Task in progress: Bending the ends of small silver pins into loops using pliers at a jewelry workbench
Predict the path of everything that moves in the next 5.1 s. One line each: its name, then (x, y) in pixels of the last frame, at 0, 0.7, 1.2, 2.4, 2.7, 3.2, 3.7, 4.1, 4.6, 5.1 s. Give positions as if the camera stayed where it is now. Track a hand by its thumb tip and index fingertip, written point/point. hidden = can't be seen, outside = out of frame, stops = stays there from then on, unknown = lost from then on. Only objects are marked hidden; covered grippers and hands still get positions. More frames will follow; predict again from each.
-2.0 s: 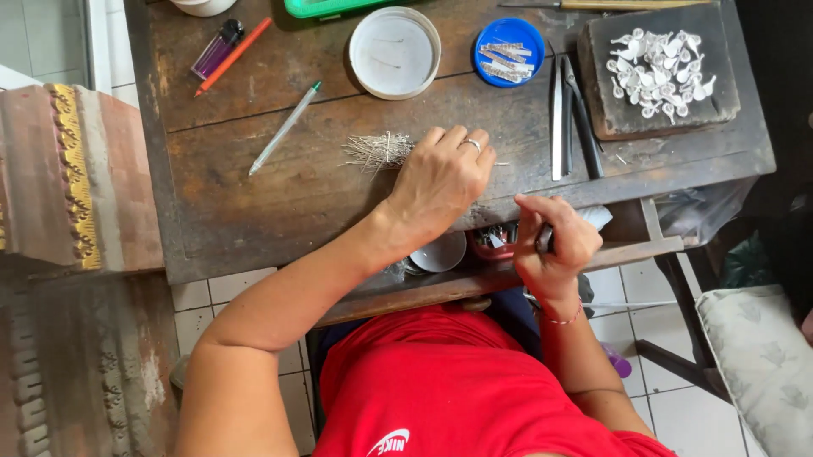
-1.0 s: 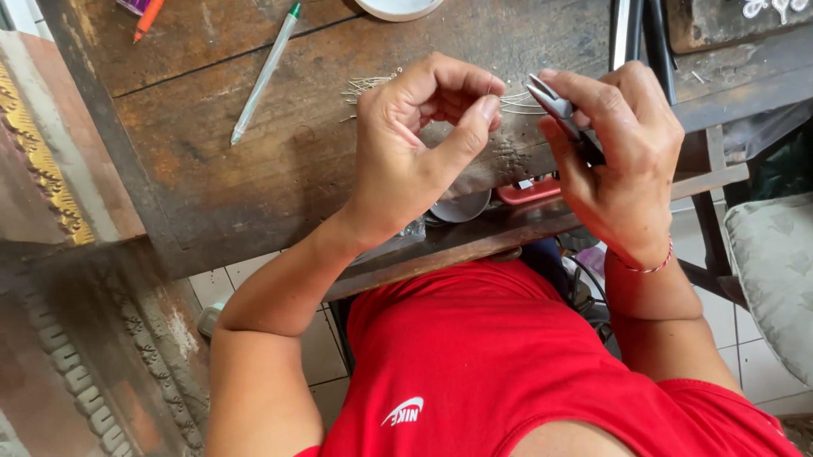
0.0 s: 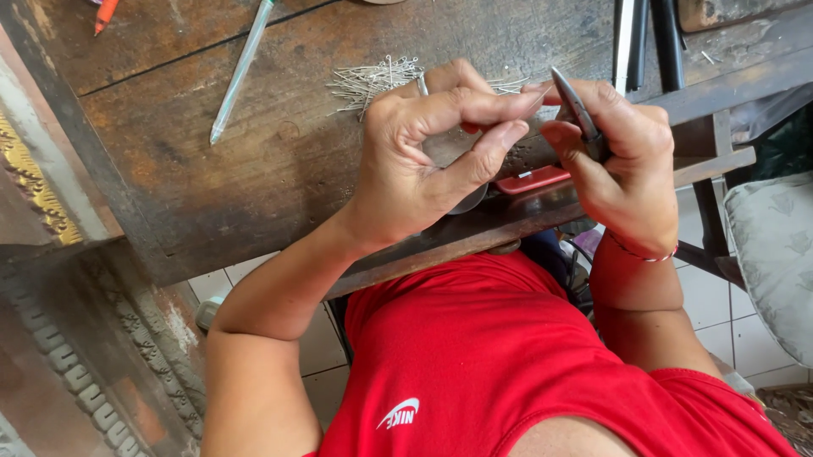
black-handled metal pliers: (583, 119) (544, 122) (518, 147) (521, 163) (523, 169) (518, 164) (535, 173) (538, 172) (540, 165) (520, 169)
thin silver pin: (533, 99) (499, 88) (442, 107) (433, 139) (491, 132) (488, 137) (461, 161) (456, 163) (495, 151) (491, 146)
left hand: (518, 126)/(532, 107) (492, 98)/(490, 90) (461, 114)/(470, 103) (472, 136)/(470, 137) (479, 149)/(476, 149) (478, 145)/(473, 149) (491, 159)/(484, 157) (490, 159)/(489, 160) (486, 159)/(483, 160) (478, 155)/(479, 153)
right hand: (550, 120)/(540, 92) (524, 110)/(520, 67) (494, 175)/(468, 167) (497, 187)/(472, 186) (496, 186)/(476, 180) (497, 169)/(486, 161) (507, 197)/(490, 194) (509, 186)/(503, 177) (514, 177)/(498, 166) (506, 167)/(500, 153)

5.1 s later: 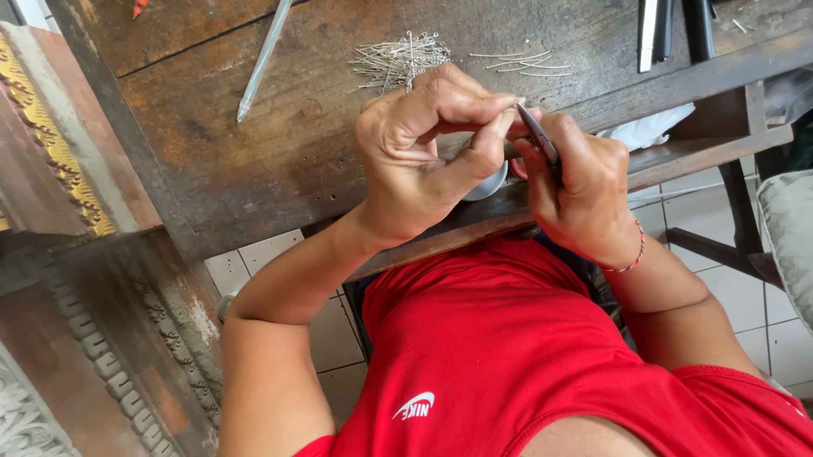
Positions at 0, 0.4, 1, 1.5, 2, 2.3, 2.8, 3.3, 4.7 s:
black-handled metal pliers: (544, 142) (567, 115) (536, 125) (557, 136) (549, 129) (548, 128) (549, 102) (566, 104) (536, 115)
thin silver pin: (516, 104) (502, 81) (506, 84) (521, 124) (515, 117) (512, 114) (504, 77) (510, 77) (496, 79)
left hand: (503, 115)/(504, 111) (491, 93)/(491, 86) (500, 103)/(501, 106) (513, 132)/(510, 128) (508, 128)/(503, 121) (505, 124)/(503, 117) (493, 94)/(492, 84) (495, 94)/(504, 96) (489, 97)/(486, 89)
right hand: (529, 140)/(522, 127) (553, 128)/(519, 103) (534, 129)/(527, 115) (532, 137)/(546, 78) (538, 161)/(529, 84) (543, 159)/(525, 89) (547, 92)/(524, 59) (550, 96)/(537, 65) (523, 101)/(509, 72)

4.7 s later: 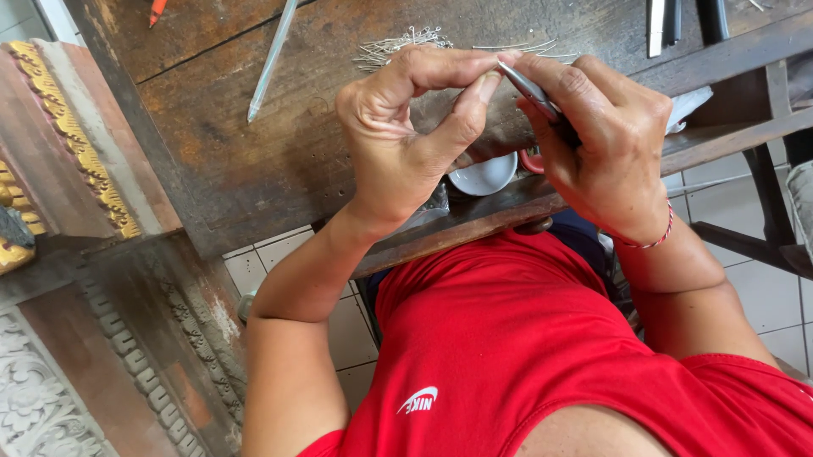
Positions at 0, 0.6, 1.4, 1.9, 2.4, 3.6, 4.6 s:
black-handled metal pliers: (541, 102) (550, 89) (670, 51) (674, 86) (701, 124) (663, 109) (583, 80)
left hand: (490, 83)/(486, 75) (490, 72)/(488, 58) (391, 44)/(402, 52) (409, 19)/(393, 29) (511, 79)/(508, 51) (558, 28)/(565, 19) (527, 74)/(503, 25)
right hand: (528, 88)/(513, 59) (536, 75)/(521, 51) (622, 40)/(613, 35) (637, 46)/(621, 41) (647, 88)/(613, 110) (608, 88)/(598, 84) (568, 73)/(550, 34)

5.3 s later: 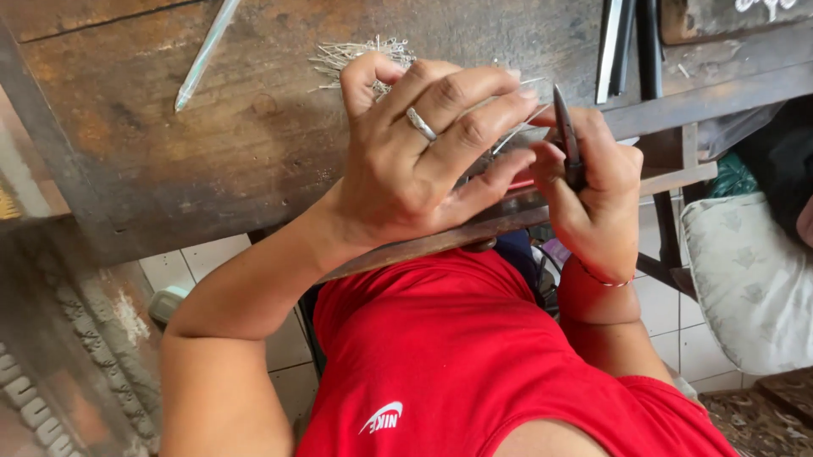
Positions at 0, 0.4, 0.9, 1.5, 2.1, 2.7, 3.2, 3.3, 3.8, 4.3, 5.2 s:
black-handled metal pliers: (570, 142) (551, 147) (530, 167) (533, 179) (529, 166) (533, 166) (532, 168) (537, 174) (538, 178) (525, 167) (541, 159)
thin silver pin: (518, 131) (522, 98) (522, 113) (524, 135) (516, 114) (522, 125) (523, 131) (524, 136) (528, 145) (523, 131) (525, 141)
left hand: (529, 141)/(523, 101) (497, 114)/(514, 98) (503, 117)/(507, 119) (511, 140)/(513, 135) (502, 119)/(494, 124) (503, 135)/(497, 143) (506, 135)/(503, 135) (508, 137)/(505, 137) (517, 154)/(504, 155) (510, 142)/(502, 145) (510, 157)/(518, 151)
right hand: (550, 142)/(534, 121) (528, 146)/(519, 113) (512, 187)/(475, 178) (532, 210)/(491, 224) (515, 192)/(485, 205) (507, 177)/(490, 166) (501, 177)/(485, 168) (507, 188)/(485, 188) (511, 184)/(499, 187) (515, 168)/(512, 166) (560, 136)/(556, 100)

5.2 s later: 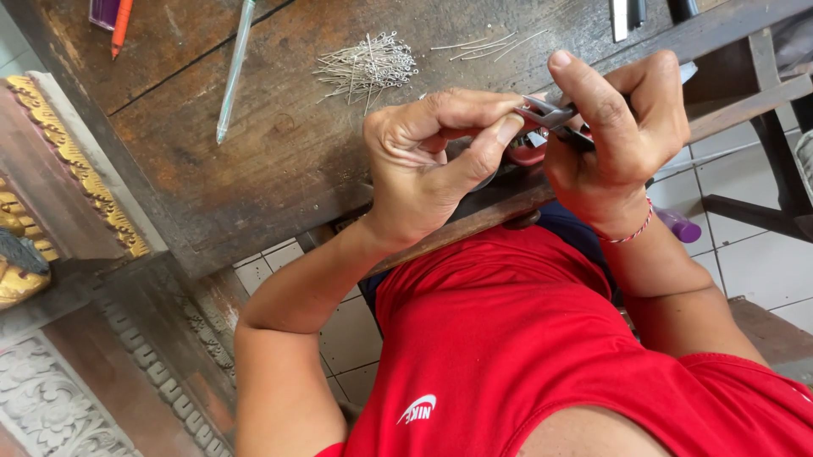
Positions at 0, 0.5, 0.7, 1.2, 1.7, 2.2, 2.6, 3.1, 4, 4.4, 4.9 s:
black-handled metal pliers: (559, 121) (565, 123) (565, 123) (582, 107) (534, 104) (533, 107) (552, 119) (538, 105) (553, 102) (550, 88) (520, 93)
thin silver pin: (522, 107) (524, 109) (524, 110) (500, 72) (459, 93) (484, 76) (455, 96) (484, 68) (470, 94) (482, 48) (473, 58)
left hand: (511, 127)/(515, 119) (515, 122)/(521, 109) (513, 126)/(519, 113) (492, 89)/(491, 79) (480, 88)/(481, 79) (486, 90)/(481, 80) (484, 91)/(484, 90) (475, 80)/(479, 74) (497, 96)/(501, 88) (476, 70)/(476, 64) (473, 78)/(472, 73)
right hand: (577, 91)/(561, 54) (556, 102)/(548, 65) (563, 114)/(540, 77) (561, 89)/(548, 59) (564, 114)/(524, 53) (546, 96)/(515, 65) (538, 102)/(521, 90) (528, 92)/(514, 64) (535, 87)/(528, 45) (531, 72)/(518, 35) (535, 96)/(498, 53)

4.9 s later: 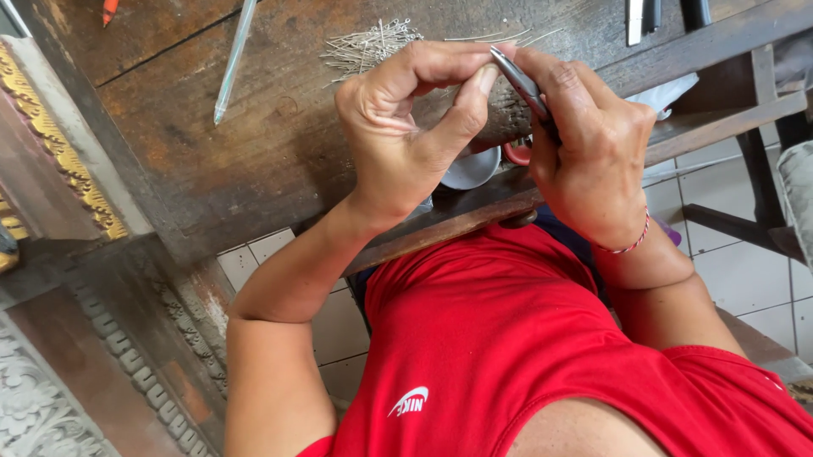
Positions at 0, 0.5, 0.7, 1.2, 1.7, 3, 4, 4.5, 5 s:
black-handled metal pliers: (531, 94) (571, 110) (575, 116) (576, 125) (585, 123) (558, 111) (556, 102) (537, 100) (530, 106)
thin silver pin: (492, 55) (480, 91) (483, 97) (483, 114) (519, 99) (521, 91) (509, 78) (490, 61) (494, 67)
left hand: (490, 75)/(489, 69) (508, 86)/(511, 89) (512, 96)/(514, 93) (518, 112)/(518, 114) (513, 107)/(518, 108) (510, 110)/(514, 99) (499, 97)/(497, 92) (482, 84)/(483, 79) (485, 90)/(486, 88)
right hand: (546, 97)/(513, 51) (538, 107)/(540, 102) (540, 112)/(544, 108) (544, 132)/(544, 141) (554, 114)/(542, 99) (536, 99)/(536, 51) (550, 91)/(526, 49) (521, 92)/(504, 49) (515, 117)/(517, 93)

